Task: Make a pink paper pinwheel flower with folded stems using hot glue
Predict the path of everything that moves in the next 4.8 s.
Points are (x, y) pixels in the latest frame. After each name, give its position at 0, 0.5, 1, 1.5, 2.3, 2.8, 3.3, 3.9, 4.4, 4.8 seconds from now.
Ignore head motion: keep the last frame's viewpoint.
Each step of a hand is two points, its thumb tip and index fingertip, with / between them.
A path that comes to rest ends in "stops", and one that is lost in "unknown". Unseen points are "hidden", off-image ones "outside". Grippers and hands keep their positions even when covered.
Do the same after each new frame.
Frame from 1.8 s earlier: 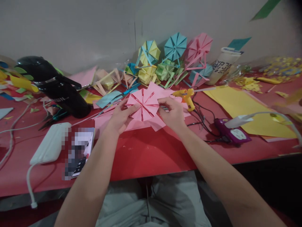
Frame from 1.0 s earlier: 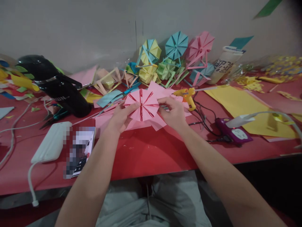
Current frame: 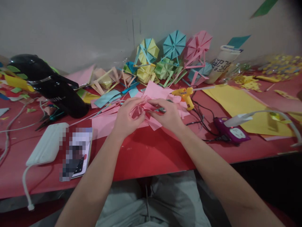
yellow hot glue gun: (184, 95) (184, 95) (185, 90) (186, 87) (165, 100) (164, 100) (167, 100) (186, 90) (188, 93) (188, 93)
left hand: (144, 113)/(148, 102) (140, 112)/(148, 104) (139, 110)/(143, 103) stops

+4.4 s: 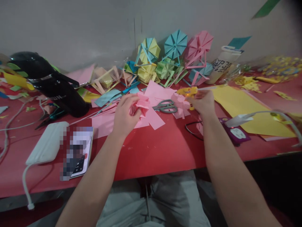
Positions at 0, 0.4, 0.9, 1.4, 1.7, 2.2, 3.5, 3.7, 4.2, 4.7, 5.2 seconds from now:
pink paper pinwheel flower: (141, 104) (142, 104) (146, 106) (144, 107) (144, 107) (147, 107) (149, 107) (149, 107) (149, 107) (145, 106) (144, 103)
left hand: (136, 109)/(141, 100) (138, 109)/(142, 101) (141, 111)/(147, 103) (140, 112)/(140, 102) (140, 112)/(142, 108) (143, 109)/(147, 107) (147, 110)/(149, 109) (146, 109)/(149, 108) (145, 109)/(148, 108) (146, 120)/(141, 95) (144, 116)/(136, 93)
right hand: (185, 97)/(196, 92) (172, 93)/(170, 93) (152, 108)/(150, 109) (147, 115)/(151, 114) (150, 114)/(150, 114) (153, 112)/(151, 113) (153, 114)/(152, 114) (154, 115)/(152, 114) (153, 113)/(152, 113) (155, 114)/(155, 114) (155, 108)/(157, 113)

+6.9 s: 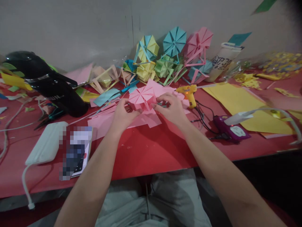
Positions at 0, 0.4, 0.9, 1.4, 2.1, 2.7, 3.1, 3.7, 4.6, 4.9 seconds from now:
right hand: (152, 104)/(155, 104) (156, 106)/(157, 108) (154, 106)/(158, 111) (152, 107)/(159, 110) (154, 104)/(158, 110) (155, 103)/(158, 109) (152, 104)/(157, 107) stops

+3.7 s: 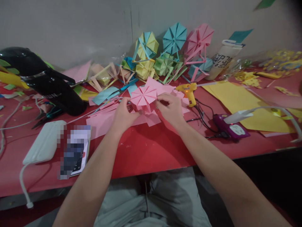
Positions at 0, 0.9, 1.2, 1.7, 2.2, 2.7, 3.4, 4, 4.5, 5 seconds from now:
left hand: (143, 111)/(135, 103) (142, 111)/(135, 102) (142, 111)/(134, 103) (143, 110)/(134, 103) (141, 110)/(132, 102) (142, 110)/(133, 102) (141, 110)/(132, 101) (135, 105)/(135, 98) stops
right hand: (156, 102)/(155, 105) (154, 101)/(154, 103) (155, 101)/(155, 105) (154, 102)/(155, 107) (151, 103)/(153, 104) (152, 102)/(154, 105) (152, 102)/(154, 104) (162, 100)/(161, 102) (158, 103)/(155, 103) (160, 103)/(164, 107)

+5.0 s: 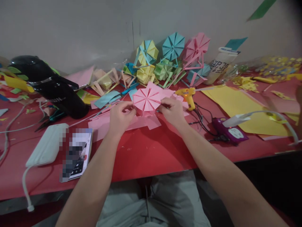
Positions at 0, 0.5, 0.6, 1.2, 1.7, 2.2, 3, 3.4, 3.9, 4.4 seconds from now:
pink paper pinwheel flower: (147, 100) (144, 102) (144, 102) (143, 107) (144, 108) (145, 109) hidden hidden (144, 114) (144, 114)
folded pink paper strip: hidden hidden hidden hidden hidden hidden hidden hidden (111, 102) (120, 99)
left hand: (134, 109)/(137, 107) (133, 109)/(137, 110) (134, 109)/(137, 110) (140, 104)/(133, 101) (143, 105)/(137, 101) (146, 107)/(137, 102) (113, 111)/(116, 112) (115, 110)/(116, 109) (117, 109)/(116, 105) (119, 104)/(120, 101)
right hand: (160, 107)/(164, 110) (158, 108)/(155, 108) (158, 108)/(155, 109) (157, 110)/(152, 108) (150, 105)/(149, 98) (148, 106)/(150, 99) unknown

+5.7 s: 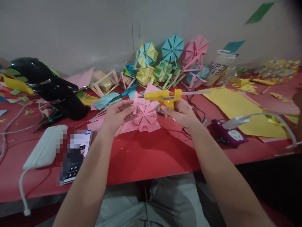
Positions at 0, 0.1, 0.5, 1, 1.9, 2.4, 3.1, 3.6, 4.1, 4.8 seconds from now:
left hand: (136, 107)/(134, 103) (137, 108)/(134, 104) (138, 107)/(134, 104) (139, 107)/(133, 103) (137, 106)/(131, 98) (136, 106)/(130, 98) (139, 107)/(134, 99) (138, 107)/(133, 100) (137, 106)/(132, 100) (136, 106)/(130, 105)

